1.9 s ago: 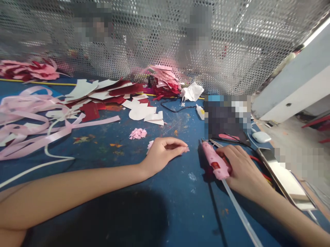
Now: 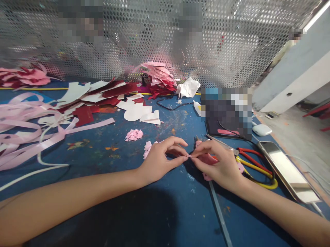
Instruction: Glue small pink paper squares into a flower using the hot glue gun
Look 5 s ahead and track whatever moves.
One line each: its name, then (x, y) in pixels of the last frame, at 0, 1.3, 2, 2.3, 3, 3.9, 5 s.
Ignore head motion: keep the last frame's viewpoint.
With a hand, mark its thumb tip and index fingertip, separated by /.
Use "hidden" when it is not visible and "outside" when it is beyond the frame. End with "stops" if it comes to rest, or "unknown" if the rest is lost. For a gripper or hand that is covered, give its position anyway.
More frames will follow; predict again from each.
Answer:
small pink square: (189, 156) (185, 169) hidden hidden hidden hidden hidden
left hand: (189, 158)/(187, 147) (184, 169)/(185, 164) (145, 141)/(150, 139) (127, 135)/(130, 139) (136, 144)/(139, 142) (124, 128)/(128, 125) (129, 132)/(123, 131)
right hand: (194, 157)/(196, 153) (193, 171)/(187, 173) (198, 168)/(193, 173) (198, 168)/(192, 174) (197, 169)/(192, 176) (196, 169)/(190, 175) (195, 168)/(190, 173)

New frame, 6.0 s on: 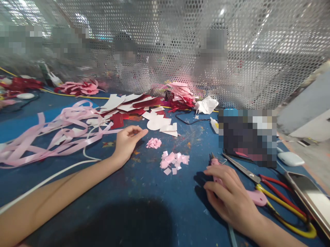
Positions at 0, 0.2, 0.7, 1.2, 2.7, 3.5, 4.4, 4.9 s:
short pink ribbon strip: (114, 132) (114, 132) (114, 132) (126, 130) (135, 174) (135, 173) (120, 157) (130, 147)
left hand: (148, 131)/(143, 132) (145, 129)/(145, 126) (148, 130)/(146, 130) (128, 125)/(133, 122) (169, 172)/(167, 173) (169, 173)/(166, 173) (149, 127)/(150, 127) (158, 142)/(161, 143)

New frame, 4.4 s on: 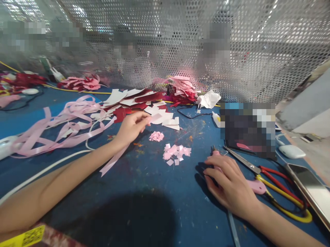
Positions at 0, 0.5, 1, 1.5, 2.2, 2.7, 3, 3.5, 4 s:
pink hot glue gun: (219, 168) (219, 168) (219, 168) (226, 175) (249, 185) (232, 194) (229, 194) (230, 195) (231, 189)
short pink ribbon strip: (124, 148) (132, 140) stops
left hand: (151, 119)/(151, 120) (160, 134)/(163, 136) (168, 146)/(168, 147) (169, 146)/(168, 148) (201, 157)/(201, 157) (198, 157)/(191, 144) (199, 160)/(192, 145) stops
right hand: (210, 175)/(204, 174) (211, 175)/(206, 173) (235, 180)/(231, 168) (238, 185)/(229, 169) (244, 183)/(240, 174) (243, 190)/(231, 187) (240, 189)/(230, 188) (237, 190)/(228, 190) (236, 184)/(231, 184)

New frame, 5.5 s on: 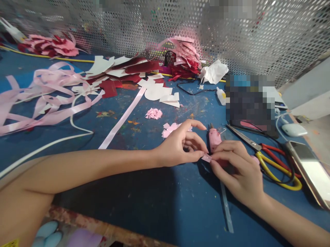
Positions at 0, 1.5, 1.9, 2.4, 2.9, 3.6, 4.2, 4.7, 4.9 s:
small pink square: (207, 158) (208, 162) (205, 165) (204, 168) (207, 165) (211, 160) (212, 163) (178, 103) hidden
left hand: (207, 159)/(205, 133) (205, 164)/(208, 145) (201, 164)/(208, 156) (197, 172)/(204, 167) (196, 176)/(202, 172) (213, 161)/(203, 146) (209, 170)/(215, 163) (178, 104)/(175, 105) (160, 107)/(158, 110)
right hand: (212, 159)/(210, 161) (212, 164)/(212, 165) (209, 166)/(208, 167) (208, 177)/(207, 182) (211, 180)/(204, 187) (217, 168)/(217, 160) (215, 166)/(217, 168) (215, 169)/(214, 173) (215, 169)/(212, 171)

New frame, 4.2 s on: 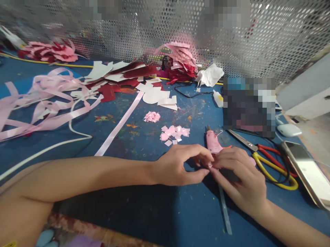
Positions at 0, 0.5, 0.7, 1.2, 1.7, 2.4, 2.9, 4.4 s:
pink hot glue gun: (214, 145) (214, 145) (214, 145) (214, 145) (214, 145) (214, 145) (214, 145) (225, 153)
small pink square: (210, 165) (175, 107) hidden hidden hidden hidden hidden hidden
left hand: (207, 172)/(212, 164) (175, 108)/(173, 109) (158, 111)/(156, 114) (150, 114)/(153, 116) (155, 116)/(158, 117) (164, 128)/(163, 127) (166, 130)/(160, 131) (186, 131)/(182, 132)
right hand: (213, 168)/(215, 170) (213, 171)/(212, 175) (212, 170)/(209, 172) (211, 171)/(208, 173) (212, 175)/(216, 186) (208, 172)/(205, 173) (211, 173)/(203, 175) (227, 156)/(225, 145)

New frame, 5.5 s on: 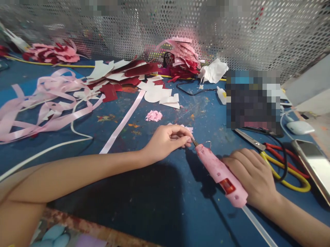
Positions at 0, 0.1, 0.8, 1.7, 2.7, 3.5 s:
pink hot glue gun: (221, 175) (221, 175) (223, 138) stops
small pink square: (191, 139) (192, 139) (199, 155) (203, 166) (209, 165) (207, 172)
left hand: (190, 139)/(193, 139) (191, 138)/(193, 138) (198, 155)/(199, 155) (202, 169)/(194, 154) (206, 167)/(210, 161) (202, 169)/(203, 171)
right hand: (227, 164)/(221, 166) (229, 164)/(221, 165) (219, 162)/(214, 154) (210, 168)/(206, 167) (215, 166)/(212, 166) (212, 171)/(210, 176)

